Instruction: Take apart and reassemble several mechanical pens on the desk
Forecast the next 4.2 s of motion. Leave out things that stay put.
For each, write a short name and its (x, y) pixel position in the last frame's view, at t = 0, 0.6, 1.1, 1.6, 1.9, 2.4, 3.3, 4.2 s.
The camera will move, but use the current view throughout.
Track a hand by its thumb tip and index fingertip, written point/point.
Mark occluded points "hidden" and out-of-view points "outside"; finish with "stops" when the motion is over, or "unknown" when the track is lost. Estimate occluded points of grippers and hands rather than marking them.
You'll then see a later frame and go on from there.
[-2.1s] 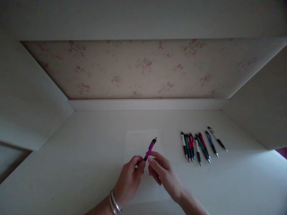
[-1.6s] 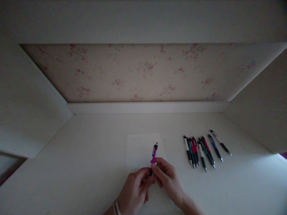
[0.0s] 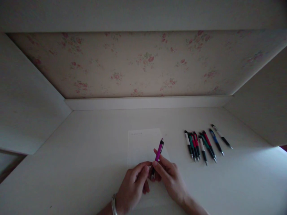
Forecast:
purple pen body: (159, 153) (158, 152) (137, 157) (135, 160) (133, 161) (131, 162) (130, 159) (129, 158)
black rubber grip sleeve: (153, 170) (155, 169) (148, 167) (148, 165) (148, 168) (147, 170) (147, 167) (146, 165)
left hand: (149, 167)/(155, 167) (149, 167)/(154, 173) (143, 161)/(145, 163) (145, 165)/(147, 162) (146, 168)/(150, 168) (146, 166)/(146, 174) (144, 161)/(144, 169) (143, 161)/(144, 165)
right hand: (154, 161)/(150, 151) (154, 161)/(150, 155) (153, 167)/(148, 157) (153, 165)/(156, 184) (151, 169)/(153, 188) (149, 172)/(154, 186) (150, 168)/(149, 174) (149, 168)/(150, 170)

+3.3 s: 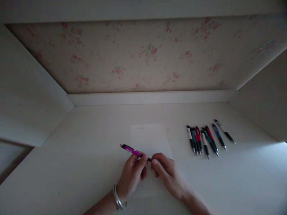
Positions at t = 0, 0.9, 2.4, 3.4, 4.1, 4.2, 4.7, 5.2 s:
purple pen body: (133, 151) (131, 151) (135, 163) (134, 160) (129, 154) stops
silver pen tip cone: hidden (152, 159) (155, 151) stops
black rubber grip sleeve: (149, 159) (148, 157) (150, 162) (155, 160) (159, 149) (163, 144) (155, 148) (158, 140)
black tapered pen front barrel: hidden hidden hidden (149, 160) (147, 151) (145, 149) (147, 151) (146, 148)
left hand: (146, 154)/(146, 161) (145, 154)/(146, 158) (153, 165)/(154, 158) (145, 154)/(144, 167) (139, 148)/(140, 157) stops
right hand: (152, 160)/(151, 166) (151, 161)/(152, 162) (154, 159)/(152, 167) (153, 161)/(153, 166) (162, 148)/(160, 153) (166, 145)/(163, 147) (159, 151)/(154, 146) (165, 146)/(165, 155)

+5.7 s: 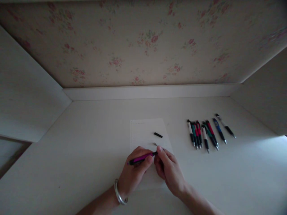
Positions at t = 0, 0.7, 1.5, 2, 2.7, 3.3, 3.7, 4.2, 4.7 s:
purple pen body: (139, 159) (138, 157) (136, 153) (137, 155) (137, 154) (139, 157) (139, 158) (139, 158) (138, 155)
black tapered pen front barrel: (155, 153) (156, 153) (154, 147) (155, 150) (155, 148) (158, 151) stops
left hand: (152, 156)/(156, 156) (150, 154)/(150, 155) (146, 150)/(148, 151) (148, 153)/(149, 151) (148, 154)/(149, 151) (151, 158)/(152, 155) (151, 158)/(153, 154) (151, 157)/(152, 153) (149, 155)/(150, 156)
right hand: (157, 146)/(157, 163) (155, 148)/(157, 163) (154, 149)/(152, 155) (154, 148)/(151, 160) (153, 151)/(151, 159) (153, 152)/(153, 159) (154, 153)/(153, 155) (153, 150)/(153, 154) (153, 155)/(153, 151)

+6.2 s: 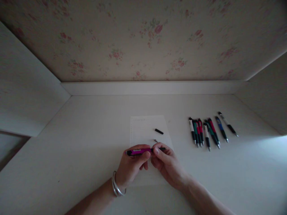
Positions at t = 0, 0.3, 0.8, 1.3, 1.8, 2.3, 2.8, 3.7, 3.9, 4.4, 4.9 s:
purple pen body: (139, 152) (139, 151) (138, 151) (138, 151) (138, 152) (134, 154) (129, 152) (127, 150) (128, 152) (130, 152) (131, 152)
black tapered pen front barrel: (160, 149) (160, 150) (160, 149) (159, 150) (160, 145) (157, 148) (157, 147) (167, 136) (169, 137) (161, 137) (162, 137)
thin ink refill: hidden hidden hidden hidden hidden hidden (146, 149) (149, 140) (148, 140) (146, 141) (150, 144)
left hand: (150, 152)/(150, 149) (150, 152)/(150, 150) (149, 152)/(149, 150) (149, 151)/(150, 149) (149, 152)/(148, 149) (149, 152)/(144, 151) (143, 147)/(139, 147) (141, 144)/(136, 143) (141, 144)/(138, 145) (142, 145)/(140, 146) (143, 146)/(140, 148)
right hand: (155, 148)/(154, 152) (154, 151)/(154, 148) (155, 146)/(156, 159) (154, 149)/(153, 156) (156, 148)/(156, 145) (152, 151)/(151, 149) (153, 149)/(151, 147) (163, 139)/(163, 136) (164, 138)/(164, 138) (158, 143)/(162, 150) (157, 144)/(153, 140)

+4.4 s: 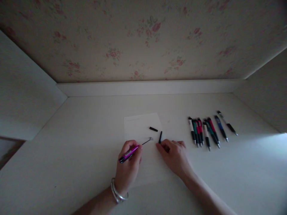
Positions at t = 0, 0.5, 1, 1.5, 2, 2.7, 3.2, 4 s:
purple pen body: (129, 154) (130, 154) (129, 154) (131, 154) (133, 150) (129, 153) (126, 135) (131, 135)
thin ink refill: (146, 142) (149, 145) (149, 142) (148, 144) (151, 137) (151, 135) (152, 150) (150, 143)
left hand: (142, 146)/(139, 147) (143, 147)/(140, 149) (143, 146)/(139, 147) (144, 147)/(140, 148) (144, 145)/(141, 145) (135, 148)/(137, 149) (128, 139)/(127, 146) (132, 141)/(130, 147)
right hand: (158, 143)/(162, 150) (157, 145)/(153, 141) (160, 141)/(158, 133) (155, 150)/(149, 139) (159, 143)/(157, 133) (160, 144)/(157, 132) (157, 142)/(153, 141) (170, 135)/(173, 146)

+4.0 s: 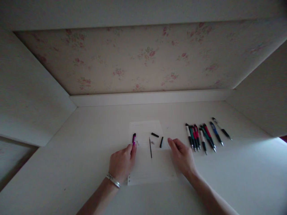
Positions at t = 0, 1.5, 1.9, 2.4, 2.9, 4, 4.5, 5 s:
thin ink refill: (151, 148) (151, 148) (151, 148) (151, 148) (148, 150) (148, 150) (154, 142) (163, 145)
small metal spring: (138, 143) (138, 143) (138, 143) (138, 143) (137, 144) hidden hidden (148, 143)
left hand: (134, 147)/(132, 152) (137, 146)/(132, 159) (138, 149)/(135, 160) (136, 150)/(138, 143) (137, 147)/(137, 141) (137, 141)/(138, 139) (138, 140)/(142, 142) (147, 146)/(147, 145)
right hand: (168, 140)/(172, 151) (161, 146)/(163, 149) (160, 148)/(160, 150) (156, 157)/(148, 152) (156, 163)/(147, 162) (146, 164)/(147, 165) (149, 153)/(143, 151) (158, 150)/(154, 146)

